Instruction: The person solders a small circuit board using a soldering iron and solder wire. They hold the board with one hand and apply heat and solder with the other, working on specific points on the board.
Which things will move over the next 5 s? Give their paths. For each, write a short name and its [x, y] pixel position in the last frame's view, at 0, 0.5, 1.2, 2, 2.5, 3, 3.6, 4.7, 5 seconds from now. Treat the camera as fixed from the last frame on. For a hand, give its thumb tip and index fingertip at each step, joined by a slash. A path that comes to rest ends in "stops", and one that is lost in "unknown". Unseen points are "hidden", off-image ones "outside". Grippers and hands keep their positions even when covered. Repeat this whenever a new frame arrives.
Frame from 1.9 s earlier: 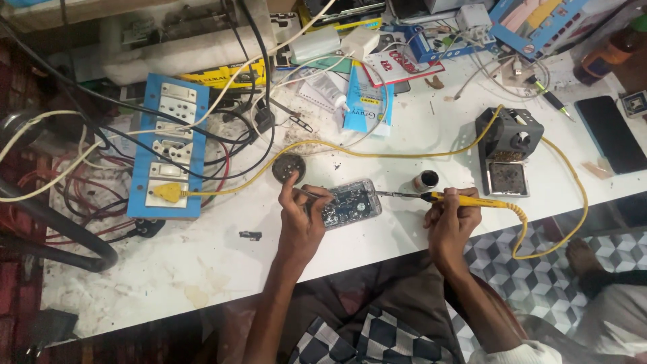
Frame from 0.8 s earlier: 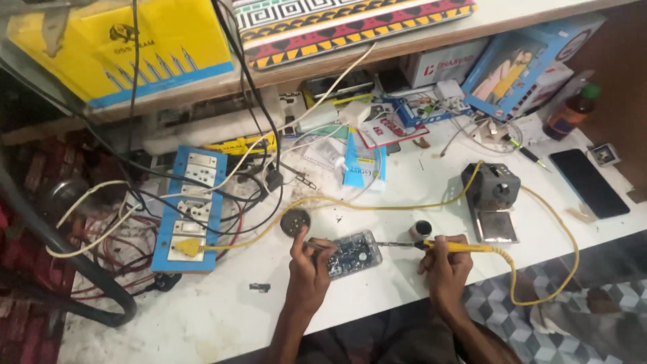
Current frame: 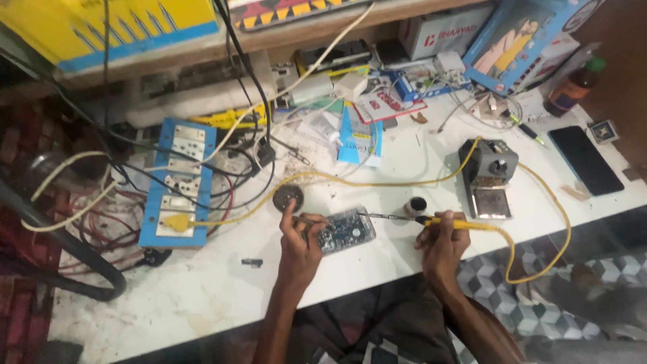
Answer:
left hand: [316, 225]/[294, 201] [317, 223]/[296, 201] [315, 222]/[296, 200] [319, 221]/[300, 200] [318, 224]/[298, 204] [317, 223]/[298, 201] [314, 223]/[290, 200] [315, 224]/[298, 207] [319, 223]/[305, 207]
right hand: [448, 216]/[438, 218] [438, 209]/[432, 216] [434, 207]/[429, 216] [441, 210]/[437, 217] [439, 210]/[435, 216] [441, 209]/[438, 214] [444, 212]/[441, 217] [440, 209]/[437, 212] [438, 210]/[436, 215]

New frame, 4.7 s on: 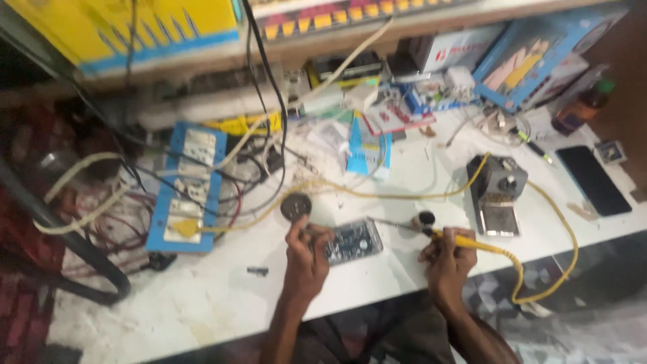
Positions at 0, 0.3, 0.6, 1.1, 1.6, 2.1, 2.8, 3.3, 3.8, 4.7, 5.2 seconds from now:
left hand: [324, 238]/[307, 220] [328, 238]/[315, 221] [333, 236]/[324, 222] [323, 231]/[305, 208] [317, 230]/[304, 213] [314, 234]/[300, 219] [314, 235]/[294, 216] [319, 230]/[303, 216] [317, 235]/[295, 214] [316, 234]/[292, 210] [318, 232]/[297, 210]
right hand: [450, 230]/[447, 233] [449, 231]/[446, 236] [452, 231]/[448, 235] [453, 232]/[449, 237] [448, 231]/[444, 235] [443, 229]/[439, 236] [442, 228]/[439, 236] [442, 228]/[441, 237] [446, 231]/[443, 239] [453, 234]/[451, 235] [456, 246]/[457, 234]

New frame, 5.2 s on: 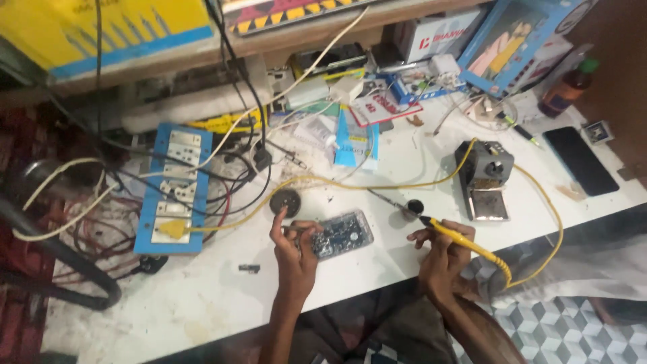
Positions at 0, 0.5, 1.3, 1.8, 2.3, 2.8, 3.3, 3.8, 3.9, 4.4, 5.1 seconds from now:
yellow soldering iron: [435, 224] [433, 220] [436, 218] [433, 222] [439, 219] [462, 231] [425, 220] stops
left hand: [307, 226]/[285, 204] [307, 225]/[285, 203] [308, 225]/[288, 204] [308, 227]/[290, 207] [307, 228]/[289, 207] [304, 228]/[287, 209] [307, 229]/[291, 213] [305, 229]/[291, 215] [305, 230]/[292, 215] [307, 232]/[294, 217] [310, 234]/[297, 220]
right hand: [444, 231]/[445, 220] [442, 230]/[443, 218] [448, 234]/[448, 220] [441, 236]/[444, 222] [450, 231]/[452, 220] [484, 233]/[481, 231] [434, 212]/[429, 216] stops

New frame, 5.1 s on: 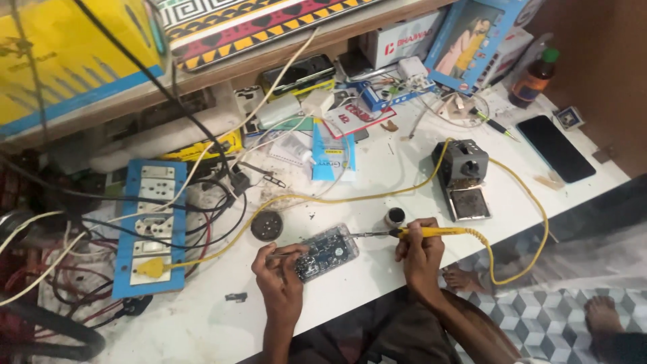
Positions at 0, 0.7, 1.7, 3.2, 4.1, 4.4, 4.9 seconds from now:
yellow soldering iron: [406, 233] [411, 235] [522, 198] [411, 238] [402, 238] stops
thin metal tweezers: [287, 255] [287, 263] [268, 256] [272, 247] [278, 252] stops
left hand: [290, 260]/[275, 247] [291, 263]/[277, 246] [279, 274]/[181, 265] [276, 250]/[256, 232] [280, 253]/[262, 238] [281, 254]/[264, 239] [284, 257]/[270, 245]
right hand: [416, 224]/[410, 231] [424, 230]/[419, 231] [523, 220]/[519, 197] [426, 229]/[413, 232] [411, 226]/[402, 234] stops

